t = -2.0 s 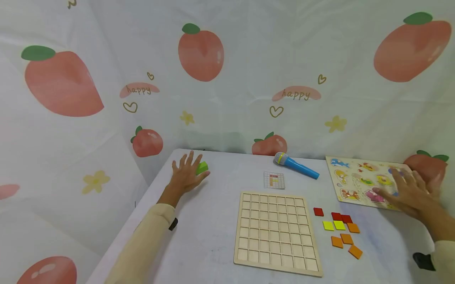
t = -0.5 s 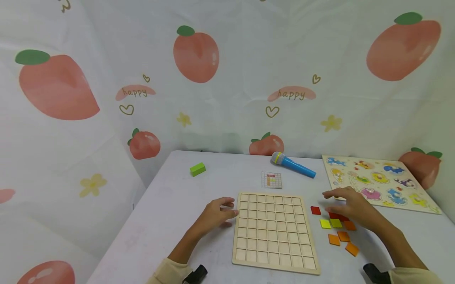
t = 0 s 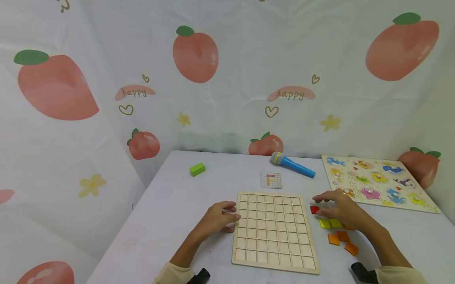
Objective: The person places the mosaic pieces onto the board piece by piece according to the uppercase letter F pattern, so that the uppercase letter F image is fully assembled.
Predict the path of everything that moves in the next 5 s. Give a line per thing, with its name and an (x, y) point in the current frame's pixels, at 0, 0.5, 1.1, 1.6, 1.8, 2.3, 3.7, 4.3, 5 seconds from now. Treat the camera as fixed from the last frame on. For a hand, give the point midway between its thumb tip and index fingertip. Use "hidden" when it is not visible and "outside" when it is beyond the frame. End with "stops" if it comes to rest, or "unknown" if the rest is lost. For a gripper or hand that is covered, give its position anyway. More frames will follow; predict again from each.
red square mosaic tile: (314, 210) (314, 210) (315, 212) (310, 209) (305, 208) (294, 207) (266, 205) (261, 205) (260, 206)
right hand: (313, 209) (309, 212) (312, 214) (306, 211) (301, 211) (290, 208) (262, 207) (257, 207) (258, 206)

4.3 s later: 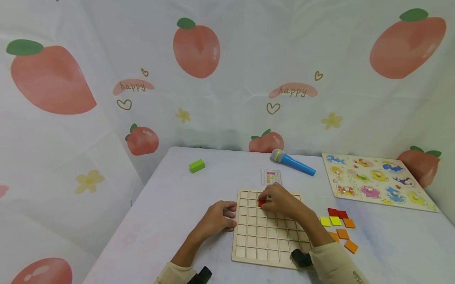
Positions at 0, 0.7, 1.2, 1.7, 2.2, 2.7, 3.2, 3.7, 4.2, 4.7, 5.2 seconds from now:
red square mosaic tile: (333, 212) (333, 212) (333, 212) (333, 212) (333, 212) (333, 212) (333, 212) (333, 212) (332, 210) (323, 207) (308, 204)
right hand: (257, 205) (259, 204) (264, 202) (279, 202) (302, 204) (323, 208) (333, 211) (333, 213) (332, 213) (323, 210) (306, 207)

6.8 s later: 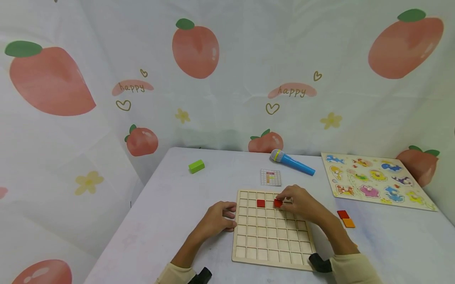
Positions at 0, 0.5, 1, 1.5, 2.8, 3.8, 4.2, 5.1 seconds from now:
right hand: (275, 205) (271, 205) (268, 205) (267, 205) (310, 209) (336, 213) (342, 215) (338, 216)

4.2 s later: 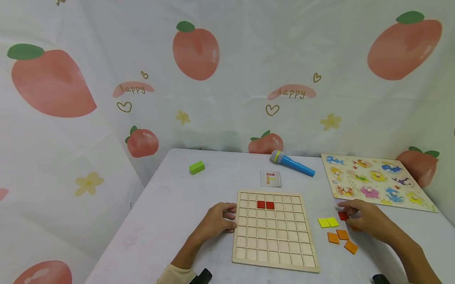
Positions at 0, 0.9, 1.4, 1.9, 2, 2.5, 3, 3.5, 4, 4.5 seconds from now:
red square mosaic tile: (343, 215) (339, 214) (325, 210) (309, 207) (306, 206) (295, 205) (287, 204) (282, 205) (279, 205) (279, 206)
right hand: (342, 216) (338, 217) (324, 214) (307, 211) (305, 210) (292, 208) (284, 207) (279, 208) stops

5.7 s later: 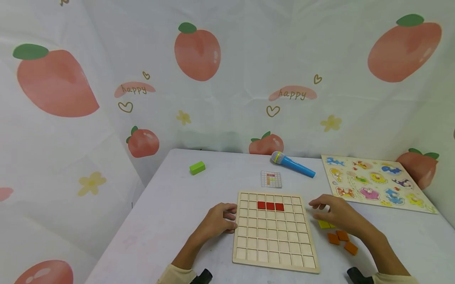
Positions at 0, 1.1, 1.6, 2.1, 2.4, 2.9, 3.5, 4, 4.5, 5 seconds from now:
orange square mosaic tile: (355, 227) (355, 227) (357, 228) (358, 228) (356, 228) (341, 222) (319, 217) (304, 216) (293, 216) (281, 215)
right hand: (309, 213) (347, 224) (354, 228) (355, 230) (354, 230) (338, 224) (316, 220) (301, 220) (289, 219) (278, 217)

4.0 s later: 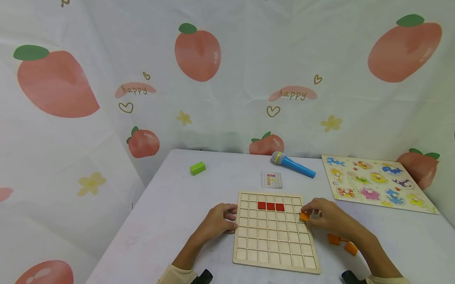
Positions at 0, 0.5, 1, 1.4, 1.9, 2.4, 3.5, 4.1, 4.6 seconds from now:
orange square mosaic tile: (304, 216) (293, 216) (281, 215) (276, 214) (268, 213) (263, 213) stops
right hand: (301, 220) (289, 219) (278, 217) (272, 216) (264, 216) (261, 217) (263, 215) (284, 215) (304, 220)

